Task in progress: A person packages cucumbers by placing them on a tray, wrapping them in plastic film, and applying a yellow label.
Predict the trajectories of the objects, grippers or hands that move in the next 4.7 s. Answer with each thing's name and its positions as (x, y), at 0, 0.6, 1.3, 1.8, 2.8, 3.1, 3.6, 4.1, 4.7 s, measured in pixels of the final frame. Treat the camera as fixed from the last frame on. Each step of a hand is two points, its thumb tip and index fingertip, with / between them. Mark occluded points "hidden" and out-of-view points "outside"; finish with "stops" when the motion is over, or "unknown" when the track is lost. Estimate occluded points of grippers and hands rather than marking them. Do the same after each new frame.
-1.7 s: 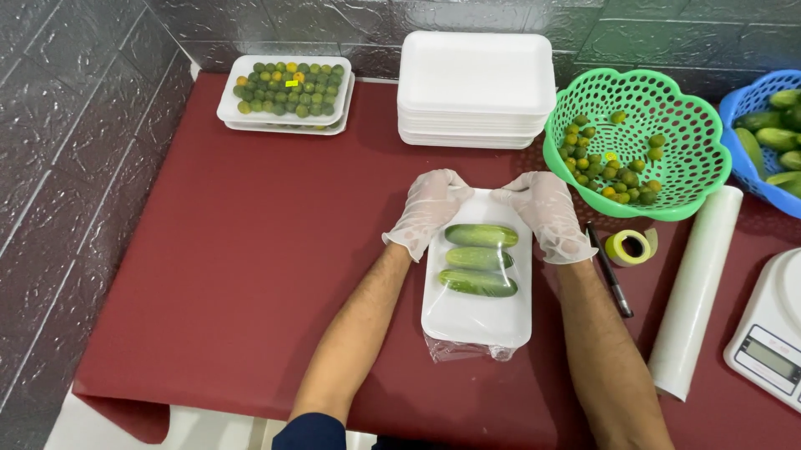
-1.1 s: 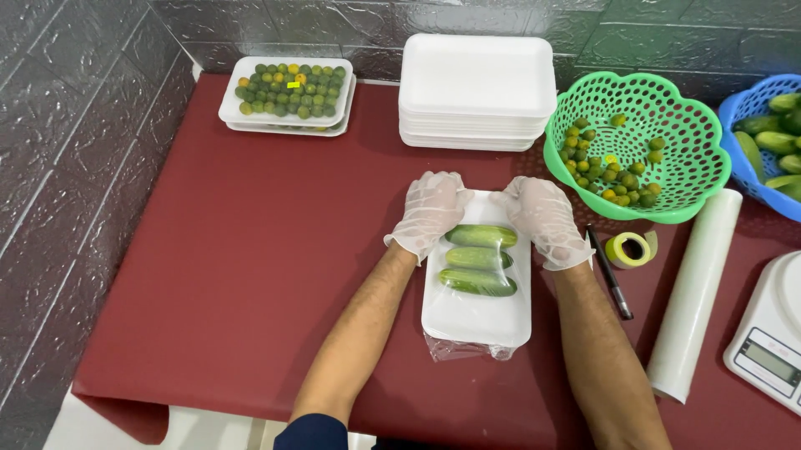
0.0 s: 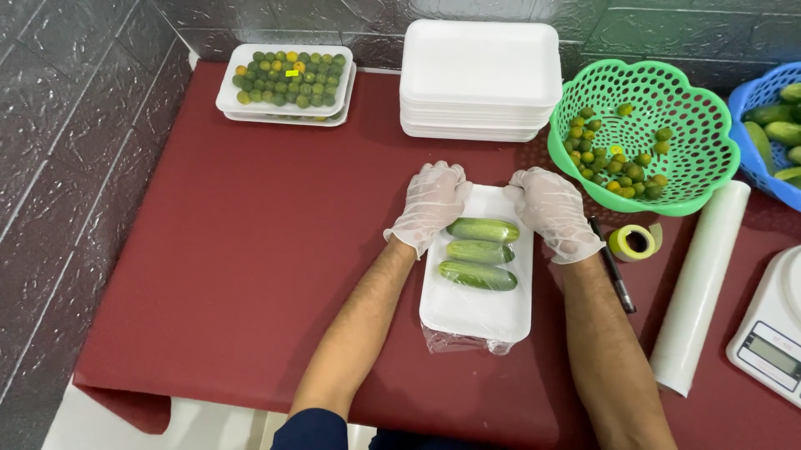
left hand: (466, 188)/(458, 190) (451, 185)/(439, 174) (490, 184)/(496, 182) (502, 185)/(502, 186) (501, 181)/(499, 183) (528, 199)/(531, 195) (505, 208)/(508, 206) (470, 210)/(472, 199) (447, 211)/(451, 202)
right hand: (518, 198)/(512, 191) (517, 176)/(515, 169) (516, 189)/(510, 180) (515, 190)/(509, 185) (539, 182)/(532, 181) (552, 168)/(549, 169) (562, 163)/(562, 166) (564, 157)/(563, 161) (565, 156)/(568, 158)

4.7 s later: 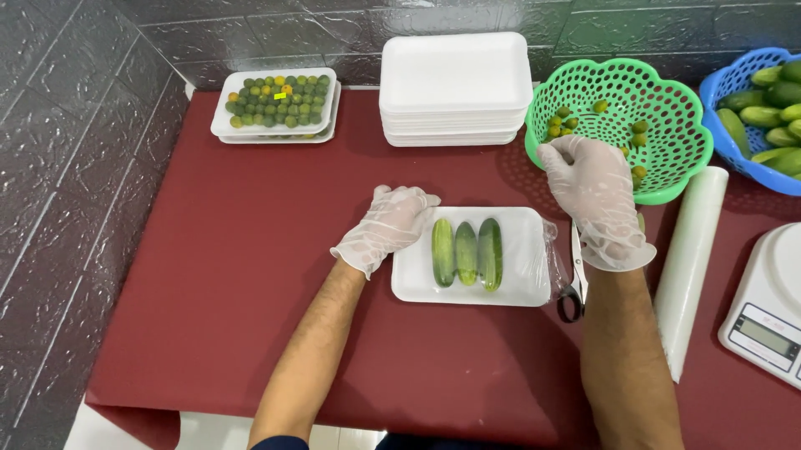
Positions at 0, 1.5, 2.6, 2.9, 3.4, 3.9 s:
left hand: (432, 215)/(437, 206) (405, 255)/(406, 248) (419, 263)/(415, 252) (424, 260)/(421, 249) (441, 174)/(447, 173) (446, 176)/(451, 180)
right hand: (537, 154)/(542, 156) (537, 153)/(543, 156) (531, 166)/(538, 164) (509, 171)/(505, 160) (465, 175)/(456, 167) (472, 175)/(471, 177)

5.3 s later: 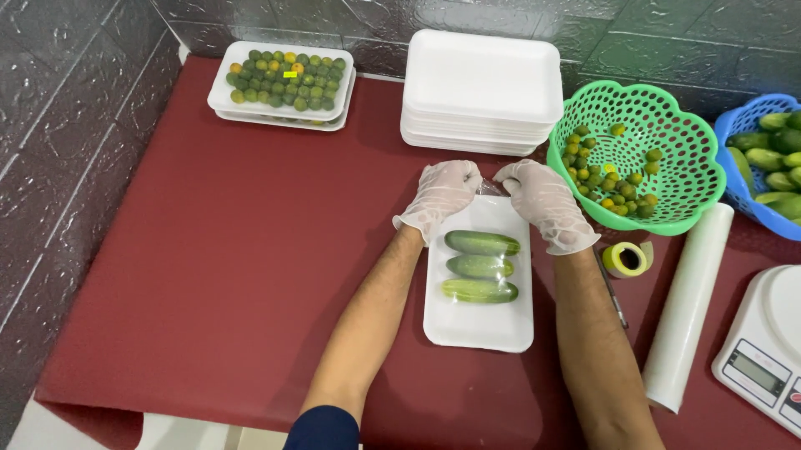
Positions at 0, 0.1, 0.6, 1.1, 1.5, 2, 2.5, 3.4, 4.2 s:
right hand: (506, 183)/(498, 177) (505, 185)/(497, 180) (506, 184)/(501, 182) (509, 185)/(501, 181) (516, 179)/(502, 171) (515, 175)/(501, 163) (504, 190)/(500, 180) (489, 194)/(488, 193) (496, 186)/(496, 189)

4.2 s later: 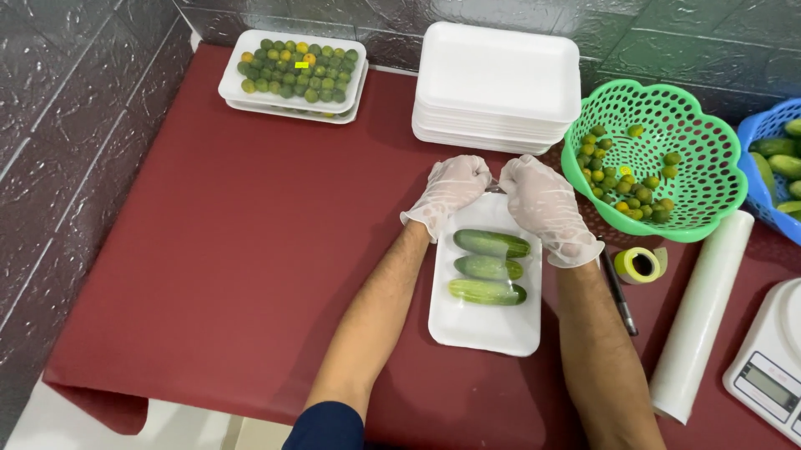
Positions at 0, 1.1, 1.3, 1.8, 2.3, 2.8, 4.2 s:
left hand: (491, 176)/(492, 184) (499, 175)/(499, 174) (494, 175)/(498, 177) (497, 176)/(499, 179) (500, 180)/(499, 186) (507, 184)/(504, 191) (478, 175)/(487, 170)
right hand: (508, 186)/(508, 189) (506, 186)/(504, 186) (505, 188)/(503, 187) (505, 183)/(499, 181) (502, 186)/(498, 184) (493, 166)/(499, 177) (517, 170)/(517, 179)

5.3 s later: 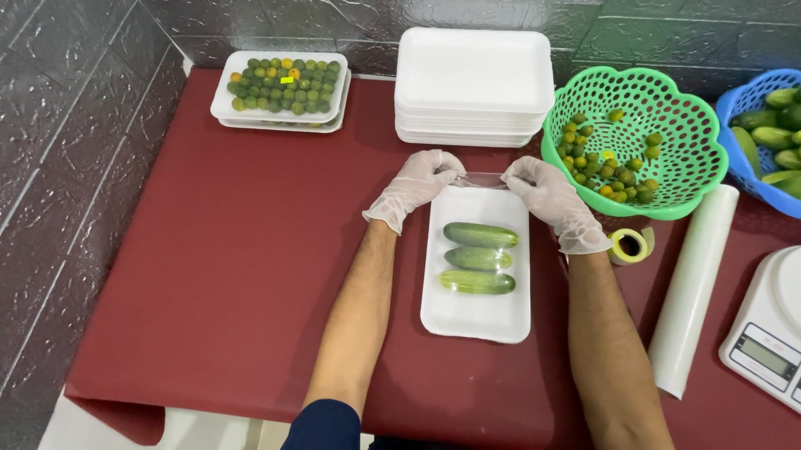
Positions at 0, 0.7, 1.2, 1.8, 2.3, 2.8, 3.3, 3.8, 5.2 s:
left hand: (459, 178)/(469, 172) (456, 175)/(464, 175) (457, 173)/(463, 174) (454, 168)/(458, 171) (451, 169)/(458, 172) (446, 172)/(453, 175) (445, 182)/(462, 184) (443, 182)/(454, 183) (452, 177)/(460, 182)
right hand: (508, 181)/(502, 177) (509, 181)/(506, 175) (512, 177)/(510, 172) (510, 174)/(508, 171) (508, 175)/(506, 170) (506, 177)/(503, 171) (502, 185)/(488, 184) (496, 185)/(493, 192) (505, 201)/(504, 194)

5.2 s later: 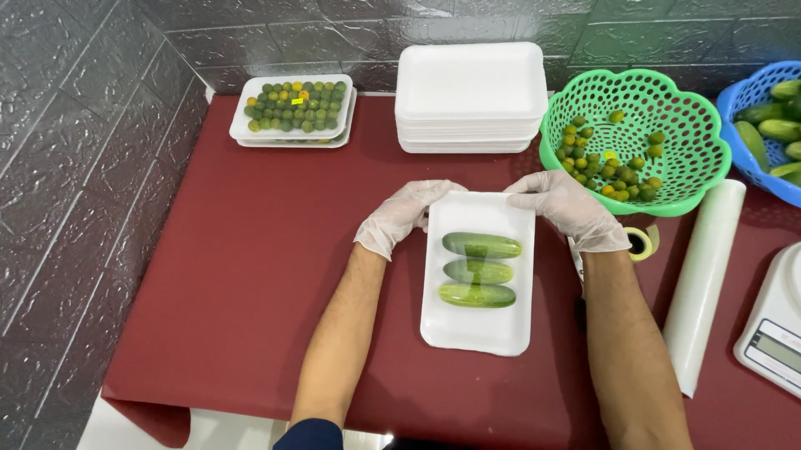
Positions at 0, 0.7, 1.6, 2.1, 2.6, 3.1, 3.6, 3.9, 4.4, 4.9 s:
left hand: (452, 182)/(461, 187) (447, 171)/(468, 184) (457, 195)/(455, 195) (462, 185)/(459, 193) (457, 189)/(450, 197) (455, 190)/(451, 197) (451, 190)/(446, 197) (461, 178)/(462, 172) (533, 199)/(539, 196) (506, 194)/(510, 192)
right hand: (504, 203)/(504, 196) (503, 202)/(503, 194) (505, 200)/(508, 200) (507, 192)/(513, 193) (514, 190)/(515, 191) (515, 192)/(513, 191) (522, 193)/(519, 189) (546, 185)/(537, 178) (553, 210)/(547, 196) (558, 206)/(551, 198)

